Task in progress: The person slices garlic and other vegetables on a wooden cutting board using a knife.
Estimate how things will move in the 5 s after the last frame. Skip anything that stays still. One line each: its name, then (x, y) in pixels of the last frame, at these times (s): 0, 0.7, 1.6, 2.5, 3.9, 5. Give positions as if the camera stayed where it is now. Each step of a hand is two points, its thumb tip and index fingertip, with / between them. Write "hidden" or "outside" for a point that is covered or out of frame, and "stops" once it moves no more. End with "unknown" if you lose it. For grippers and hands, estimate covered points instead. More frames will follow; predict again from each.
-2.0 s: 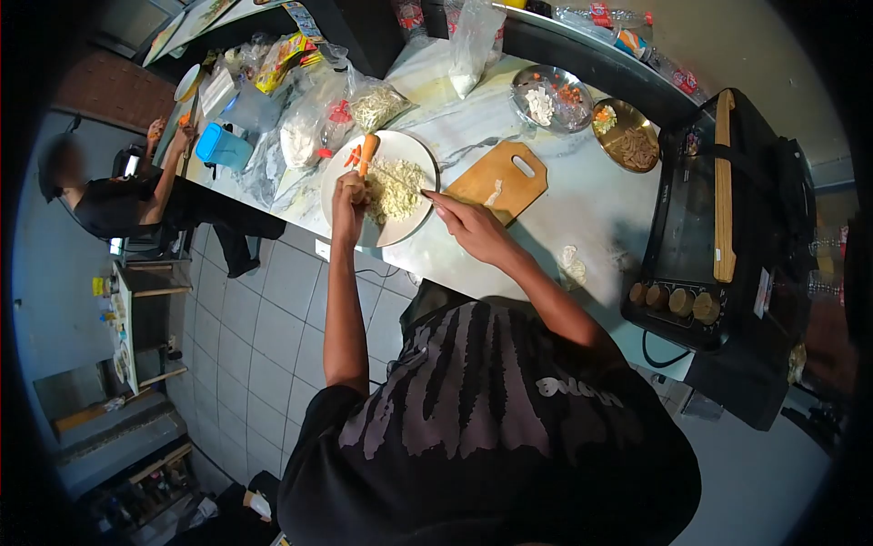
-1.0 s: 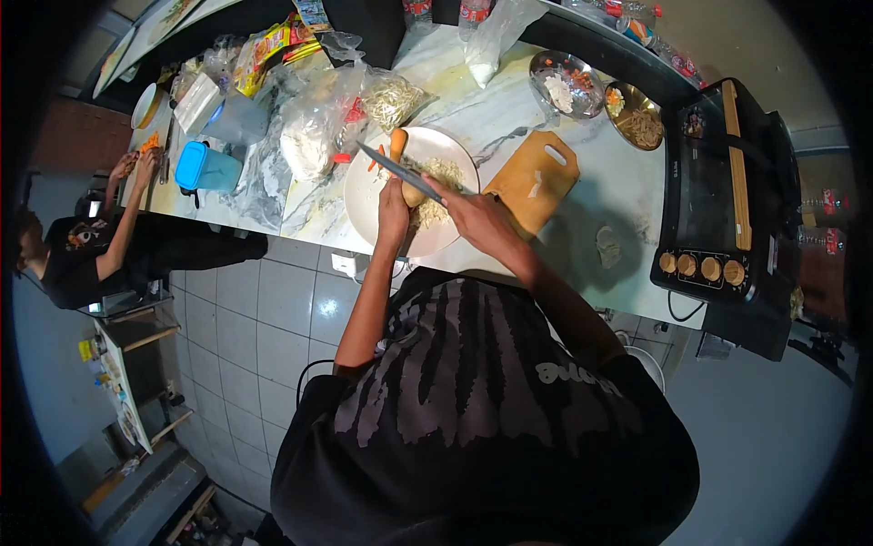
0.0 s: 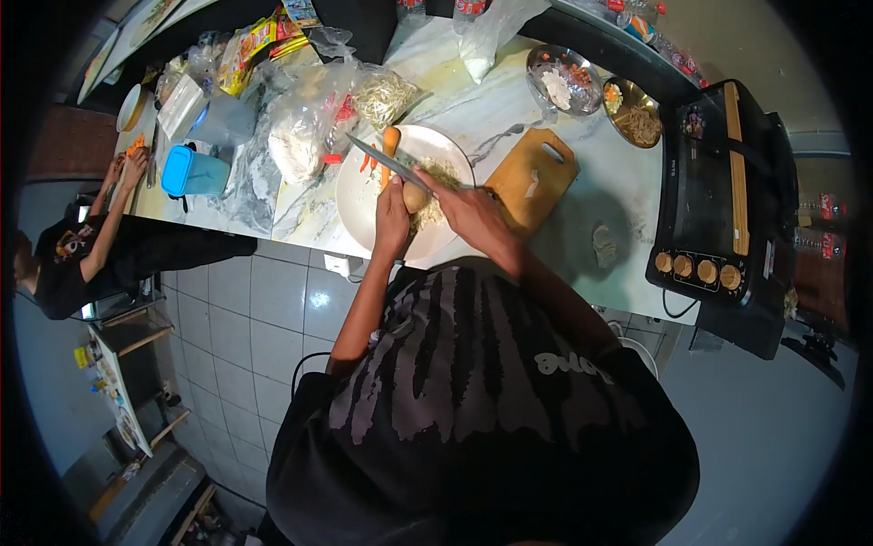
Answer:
large kitchen knife: (400, 169) (415, 160) (406, 160) (420, 179) (412, 178) (510, 143)
left hand: (397, 176)/(414, 184) (398, 174)/(420, 179) (397, 174)/(414, 179) (399, 175)/(417, 184) (397, 179)/(411, 185) (418, 177)/(418, 173)
right hand: (439, 198)/(418, 165) (447, 186)/(431, 152) (437, 192)/(424, 157) (457, 208)/(443, 174) (451, 206)/(438, 171) (517, 178)/(523, 149)

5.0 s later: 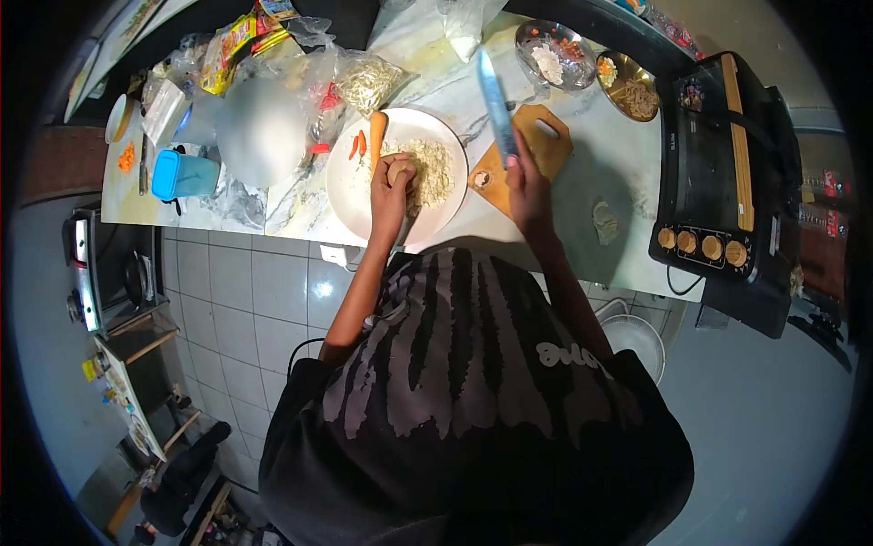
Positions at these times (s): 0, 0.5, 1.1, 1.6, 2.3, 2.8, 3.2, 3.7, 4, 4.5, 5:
large kitchen knife: (501, 120) (559, 163) (553, 191) (572, 205) (588, 197) (580, 197) (582, 194) (569, 191) (571, 173) (542, 174) (537, 172)
brown potato: (400, 172) (366, 188) (354, 191) (359, 199) stops
left hand: (407, 160)/(407, 157) (348, 171)/(369, 168) (356, 181)/(355, 176) (404, 204)/(394, 194) (522, 192)/(525, 180) (475, 224)/(467, 215) (465, 212)/(457, 209) (536, 173)/(521, 159) (525, 167)/(527, 152) (515, 174)/(525, 156) (519, 170)/(523, 158)
right hand: (510, 156)/(515, 126) (552, 197)/(553, 186) (561, 228)/(561, 214) (578, 241)/(576, 226) (583, 221)/(581, 217) (577, 223)/(573, 217) (578, 219)/(579, 217) (574, 228)/(576, 201) (581, 213)/(582, 178) (564, 219)/(559, 185) (564, 225)/(557, 186)

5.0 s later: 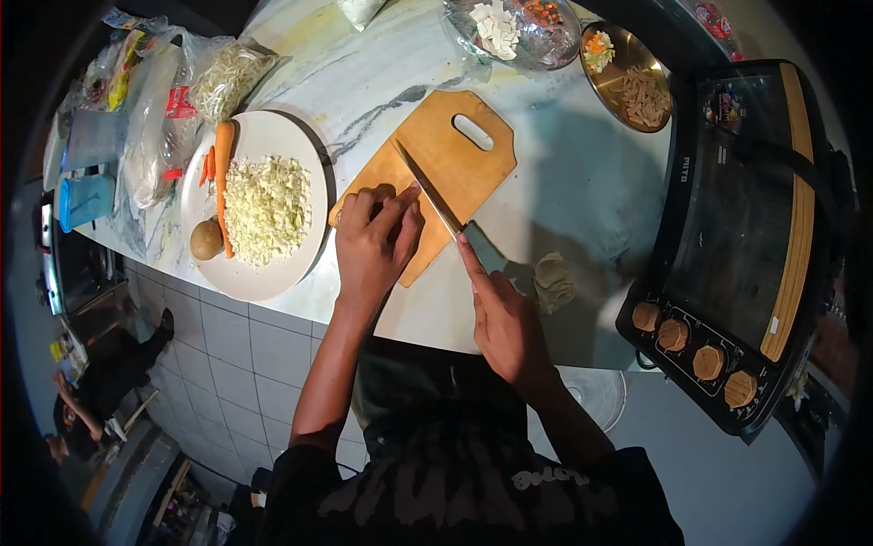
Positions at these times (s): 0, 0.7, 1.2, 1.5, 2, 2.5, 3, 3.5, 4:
large kitchen knife: (439, 207) (437, 199) (472, 205) (441, 207) (448, 229) (452, 238) (450, 258) (345, 450) (339, 417)
left hand: (411, 202)/(416, 184) (413, 189)/(406, 184) (408, 188)/(405, 183) (402, 189)/(393, 186) (406, 211)/(353, 175) (413, 222)/(424, 212) (414, 269)/(423, 250) (270, 446)/(309, 428) (249, 448)/(263, 414)
right hand: (476, 294)/(466, 235) (474, 283)/(463, 225) (494, 252)/(486, 204) (490, 269)/(484, 223) (500, 273)/(487, 228) (516, 256)/(511, 249) (506, 272)/(514, 263) (388, 453)/(392, 435) (373, 427)/(374, 431)

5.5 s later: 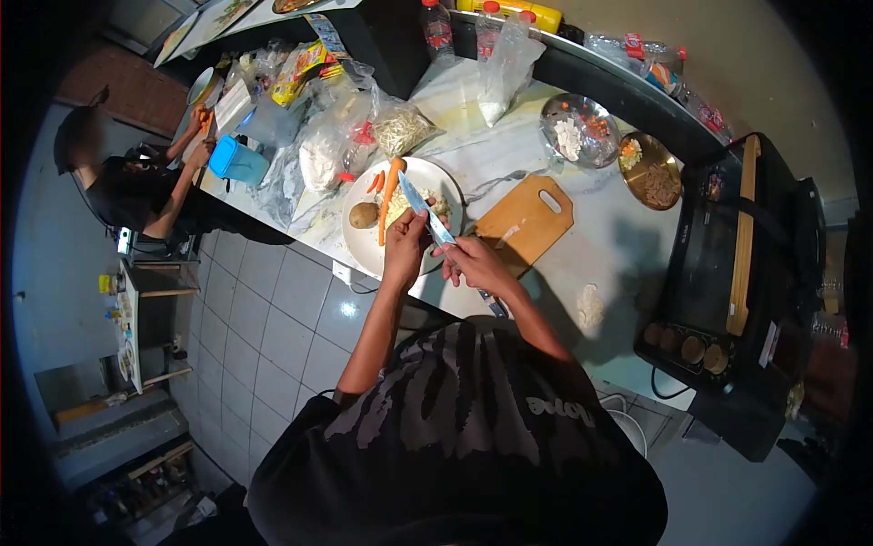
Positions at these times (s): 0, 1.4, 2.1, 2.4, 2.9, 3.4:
large kitchen knife: (432, 222) (550, 233) (516, 192) (481, 168) (527, 187) (550, 266)
left hand: (421, 203)/(431, 195) (505, 242)/(506, 228) (504, 247)/(508, 231) (496, 256)/(496, 238) (501, 247)/(506, 231) (501, 247)/(506, 233)
right hand: (444, 243)/(432, 251) (545, 263)/(552, 238) (528, 219)/(531, 213) (463, 205)/(473, 200) (523, 208)/(513, 214) (543, 303)/(560, 264)

